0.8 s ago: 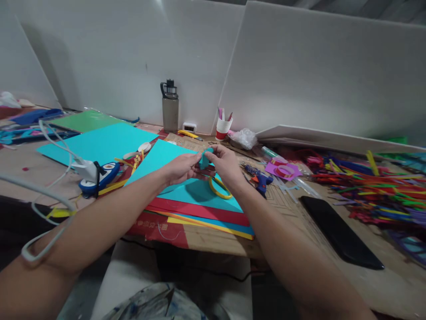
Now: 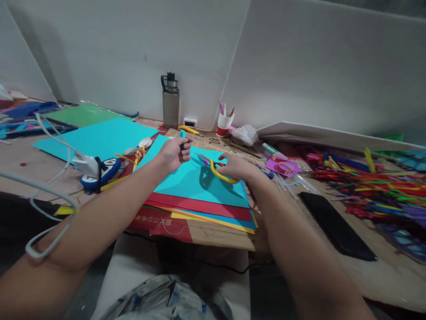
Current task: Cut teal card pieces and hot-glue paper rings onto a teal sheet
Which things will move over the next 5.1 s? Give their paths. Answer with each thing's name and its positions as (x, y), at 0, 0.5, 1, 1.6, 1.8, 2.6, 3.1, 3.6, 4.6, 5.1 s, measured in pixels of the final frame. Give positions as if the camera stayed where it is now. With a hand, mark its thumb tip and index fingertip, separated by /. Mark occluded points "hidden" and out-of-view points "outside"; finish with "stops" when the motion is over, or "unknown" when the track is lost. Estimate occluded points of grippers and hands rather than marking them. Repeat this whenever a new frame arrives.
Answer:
small teal card cutout: (183, 136) (183, 139) (179, 136) (174, 135) (187, 144) (182, 134) (175, 134) hidden hidden hidden
small purple paper strip: (206, 163) (206, 163) (206, 160) (205, 159) (194, 150) (186, 138) (173, 135) (165, 162) hidden hidden
left hand: (189, 140)/(191, 140) (187, 140)/(191, 142) (183, 136)/(186, 139) (179, 137)/(182, 141) (192, 146)/(196, 151) (190, 133)/(189, 141) (174, 118)/(176, 137) (147, 111)/(148, 115) stops
right hand: (215, 170)/(218, 160) (219, 165)/(226, 161) (207, 165)/(210, 159) (209, 155)/(209, 155) (198, 147)/(199, 147) (188, 139)/(188, 141) (177, 138)/(172, 138) (166, 161)/(162, 158) (150, 182)/(153, 176) (151, 186)/(152, 179)

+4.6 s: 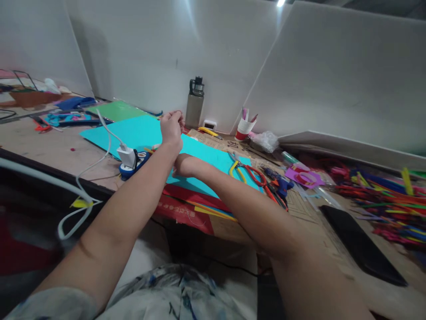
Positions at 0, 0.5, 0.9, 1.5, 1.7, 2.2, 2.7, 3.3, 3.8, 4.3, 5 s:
left hand: (181, 112)/(180, 114) (181, 110)/(178, 114) (180, 111)/(179, 113) (227, 144)/(227, 152) (223, 145)/(225, 150) (224, 146)/(221, 150) (225, 147)/(223, 146) (230, 148)/(223, 150) (223, 145)/(220, 147) stops
right hand: (174, 176)/(175, 170) (174, 179)/(174, 173) (186, 167)/(187, 165) (223, 149)/(225, 149) (224, 151)/(224, 138) (217, 153)/(219, 134) (227, 141)/(226, 145) (224, 142)/(225, 149) (226, 141)/(223, 144) stops

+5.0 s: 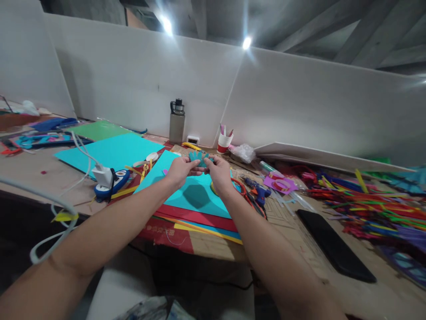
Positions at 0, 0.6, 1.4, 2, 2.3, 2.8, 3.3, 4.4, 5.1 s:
small teal card cutout: (199, 158) (201, 160) (198, 159) (201, 159) (202, 161) (201, 161) (202, 165) (202, 167) (202, 170)
left hand: (203, 160)/(200, 162) (205, 161)/(201, 164) (205, 160)/(201, 162) (205, 161)/(202, 164) (201, 160)/(196, 164) (200, 161)/(200, 166) (203, 167)/(202, 170) stops
right hand: (205, 158)/(204, 158) (204, 159)/(203, 159) (204, 158)/(203, 160) (204, 159)/(203, 161) (205, 159)/(204, 161) (203, 161)/(202, 164) (203, 164)/(203, 166) (196, 175)/(194, 155) (199, 179)/(192, 159)

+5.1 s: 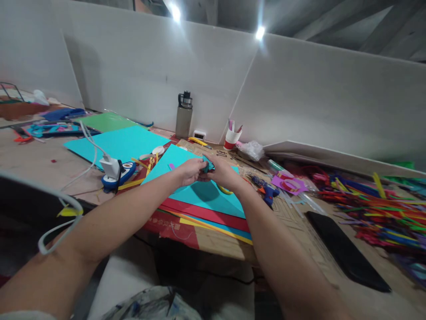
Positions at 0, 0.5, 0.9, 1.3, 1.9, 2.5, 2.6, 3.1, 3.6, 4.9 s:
left hand: (209, 164)/(210, 166) (212, 168)/(214, 166) (209, 163)/(210, 164) (208, 165)/(209, 163) (208, 169)/(210, 165) (208, 164)/(209, 164) (207, 165)/(210, 163) (209, 163)/(212, 164) (212, 164)/(214, 165) (161, 129)/(161, 133)
right hand: (205, 174)/(199, 154) (203, 176)/(199, 154) (204, 174)/(198, 157) (203, 176)/(200, 153) (206, 175)/(195, 159) (207, 172)/(198, 160) (206, 170)/(198, 156) (206, 173)/(199, 156) (204, 174)/(198, 155) (174, 169)/(180, 167)

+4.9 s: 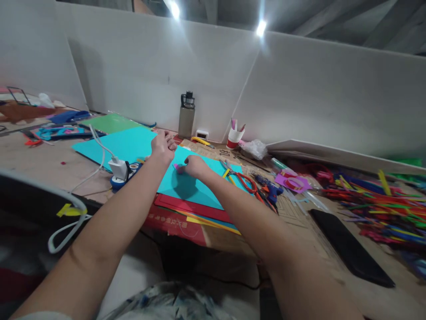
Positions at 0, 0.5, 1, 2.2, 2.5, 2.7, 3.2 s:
small purple paper strip: (177, 167) (179, 164) (181, 162) (183, 175) (188, 164) (200, 155) (198, 155)
left hand: (166, 130)/(165, 134) (167, 130)/(168, 134) (172, 133)/(172, 136) (178, 136)/(180, 140) (179, 137)/(179, 140) (192, 145)/(190, 149) (201, 152)/(193, 156)

